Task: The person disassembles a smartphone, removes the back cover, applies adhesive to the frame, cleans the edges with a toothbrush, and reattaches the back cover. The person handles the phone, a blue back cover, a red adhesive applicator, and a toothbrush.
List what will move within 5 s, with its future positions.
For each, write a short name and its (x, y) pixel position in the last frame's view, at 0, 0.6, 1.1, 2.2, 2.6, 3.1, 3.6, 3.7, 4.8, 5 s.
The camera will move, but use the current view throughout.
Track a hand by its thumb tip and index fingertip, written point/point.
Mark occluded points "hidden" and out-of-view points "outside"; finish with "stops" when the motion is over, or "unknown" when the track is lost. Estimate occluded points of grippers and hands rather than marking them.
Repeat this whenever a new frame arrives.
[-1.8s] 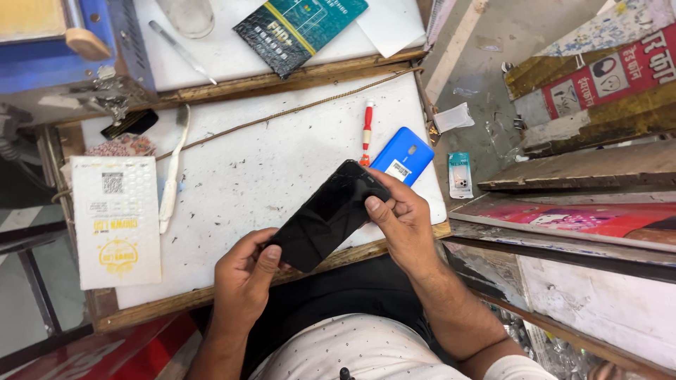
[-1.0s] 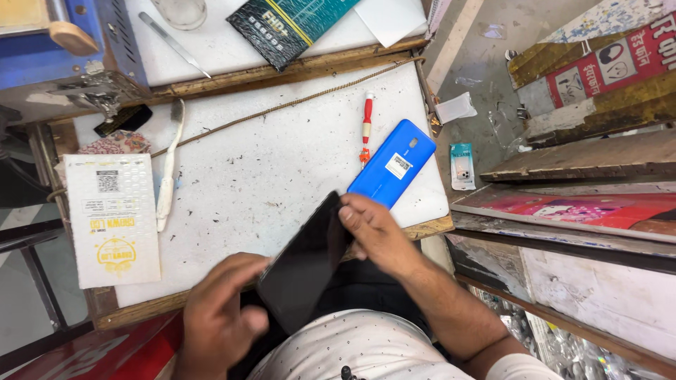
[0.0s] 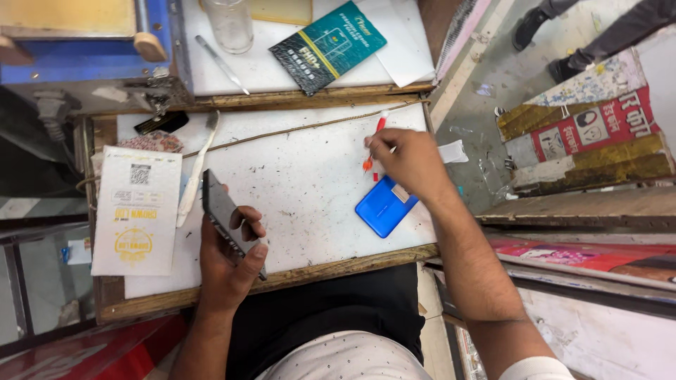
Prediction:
black smartphone: (227, 220) (238, 215) (244, 216) (297, 203) (297, 203) (297, 203) (297, 203) (297, 203) (348, 195) (341, 196)
blue phone back cover: (387, 205) (387, 205) (410, 190) (345, 225) (332, 231) (340, 232) (262, 208) (264, 208) (302, 196) (308, 188)
left hand: (264, 243)/(228, 188) (267, 247)/(241, 190) (272, 248)/(242, 194) (342, 267)/(334, 221) (343, 264)/(334, 221) (321, 290)/(296, 238) (266, 256)/(251, 220) (264, 257)/(254, 220) (288, 250)/(293, 203) (288, 240)/(291, 199)
right hand: (368, 143)/(372, 143) (416, 170)/(427, 140) (408, 205)/(420, 146) (366, 223)/(383, 182) (357, 233)/(376, 177) (362, 233)/(382, 181) (360, 204)/(366, 165) (341, 210)/(340, 167) (391, 192)/(388, 170) (386, 192)/(380, 170)

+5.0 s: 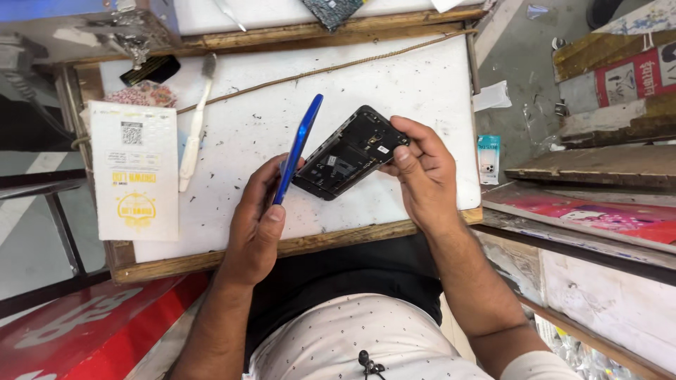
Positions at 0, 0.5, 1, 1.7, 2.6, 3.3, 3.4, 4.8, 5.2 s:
black smartphone: (350, 153) (350, 158) (386, 141) (357, 156) (334, 189) (333, 186) (330, 186) (342, 181) (334, 185)
blue phone back cover: (299, 149) (314, 151) (333, 169) (344, 154) (331, 185) (331, 183) (327, 183) (341, 176) (332, 181)
left hand: (279, 209)/(287, 158) (285, 205)/(297, 155) (316, 213)/(314, 160) (349, 196)/(321, 151) (338, 203)/(326, 173) (315, 192)/(312, 173) (316, 192)/(311, 168) (328, 184)/(329, 171) (326, 187)/(320, 167)
right hand: (401, 150)/(396, 122) (401, 152)/(396, 127) (402, 151)/(398, 127) (391, 163)/(382, 125) (337, 191)/(335, 165) (339, 196)/(330, 169) (340, 198)/(331, 168) (353, 184)/(344, 161) (347, 186)/(342, 169)

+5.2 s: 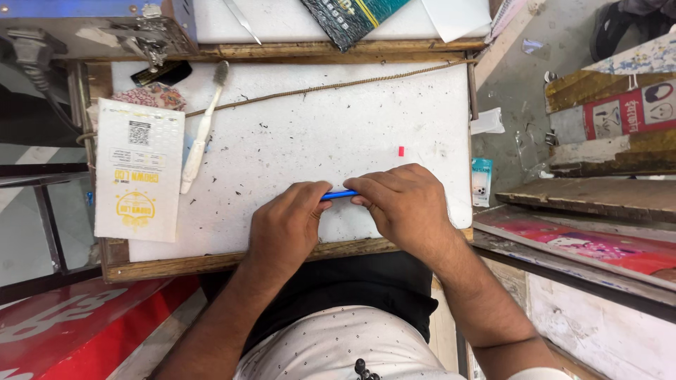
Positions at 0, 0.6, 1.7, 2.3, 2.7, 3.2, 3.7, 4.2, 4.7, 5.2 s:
black smartphone: (339, 198) (334, 199) (375, 194) (369, 185) (363, 191) (342, 190) (324, 194) (314, 194) (320, 202) (338, 184)
blue phone back cover: (339, 194) (334, 195) (379, 188) (374, 180) (365, 184) (342, 184) (322, 184) (311, 185) (312, 192) (337, 172)
left hand: (333, 200)/(328, 181) (337, 202)/(328, 190) (361, 190)/(355, 177) (358, 183)/(351, 168) (341, 198)/(339, 181) (334, 198)/(317, 193) (300, 197)/(296, 189) (294, 199)/(286, 185) (302, 207)/(296, 185) (347, 184)/(332, 163)
right hand: (353, 200)/(350, 183) (344, 200)/(340, 179) (388, 193)/(377, 170) (385, 190)/(382, 171) (370, 197)/(376, 166) (359, 186)/(355, 172) (350, 184)/(341, 170) (342, 186)/(338, 172) (338, 212)/(335, 183) (362, 177)/(353, 157)

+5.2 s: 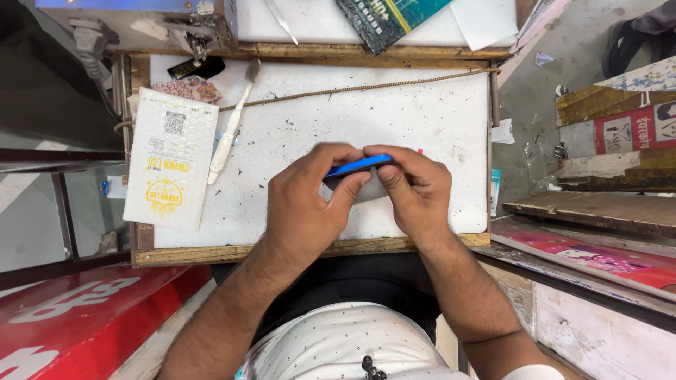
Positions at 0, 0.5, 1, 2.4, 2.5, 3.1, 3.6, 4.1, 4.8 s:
black smartphone: (357, 176) (381, 177) (353, 198) (339, 186) (336, 184) (332, 181) (324, 183) (340, 163) (335, 163)
blue phone back cover: (357, 165) (391, 140) (357, 175) hidden hidden hidden hidden hidden hidden
white toothbrush: (233, 121) (233, 121) (233, 121) (241, 174) (244, 169) (237, 184) stops
small thin metal blade: hidden hidden hidden hidden hidden hidden hidden (364, 197) (384, 194)
left hand: (367, 176)/(354, 154) (374, 176)/(339, 115) (332, 186)/(332, 174) (240, 197)/(227, 177) (229, 192)/(214, 174) (168, 45)/(138, 12) (221, 160)/(209, 169) (364, 203)/(362, 193) (381, 202)/(382, 197)
right hand: (380, 171)/(372, 152) (410, 159)/(406, 145) (392, 178)/(382, 169) (406, 196)/(397, 153) (384, 207)/(380, 162) (368, 217)/(384, 167) (365, 215)/(379, 173) (366, 218)/(391, 167) (371, 216)/(386, 165)

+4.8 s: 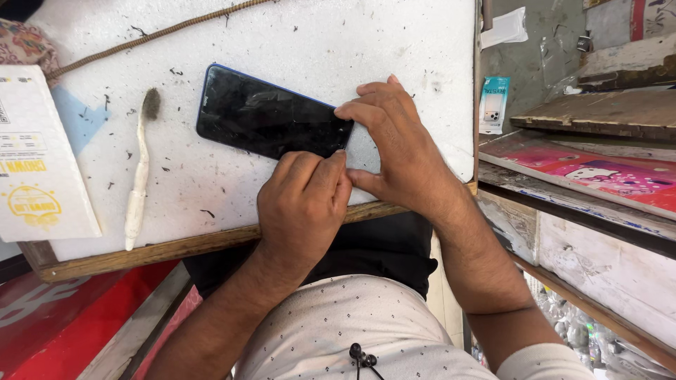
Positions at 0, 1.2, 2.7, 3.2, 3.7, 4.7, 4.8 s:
left hand: (342, 162)/(341, 157) (340, 162)/(339, 160) (338, 169)/(336, 166) (339, 173)/(335, 170) (340, 173)/(336, 170) (341, 170)/(337, 165) (342, 171)/(338, 164)
right hand: (334, 178)/(339, 113) (365, 126)/(330, 114) stops

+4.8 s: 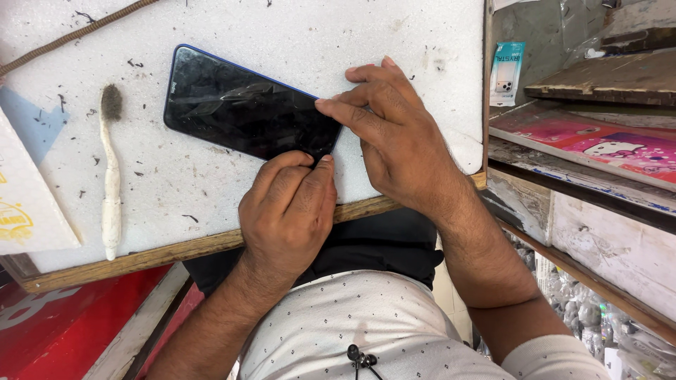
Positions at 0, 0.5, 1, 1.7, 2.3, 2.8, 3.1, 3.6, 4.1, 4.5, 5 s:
left hand: (333, 166)/(328, 160) (332, 167)/(329, 158) (332, 167)/(329, 160) (330, 167)/(323, 154) (328, 164)/(321, 162) (335, 163)/(327, 164) (331, 165)/(323, 162) (333, 163)/(324, 162) (334, 164)/(324, 163) (326, 171)/(319, 175) (322, 180)/(314, 181)

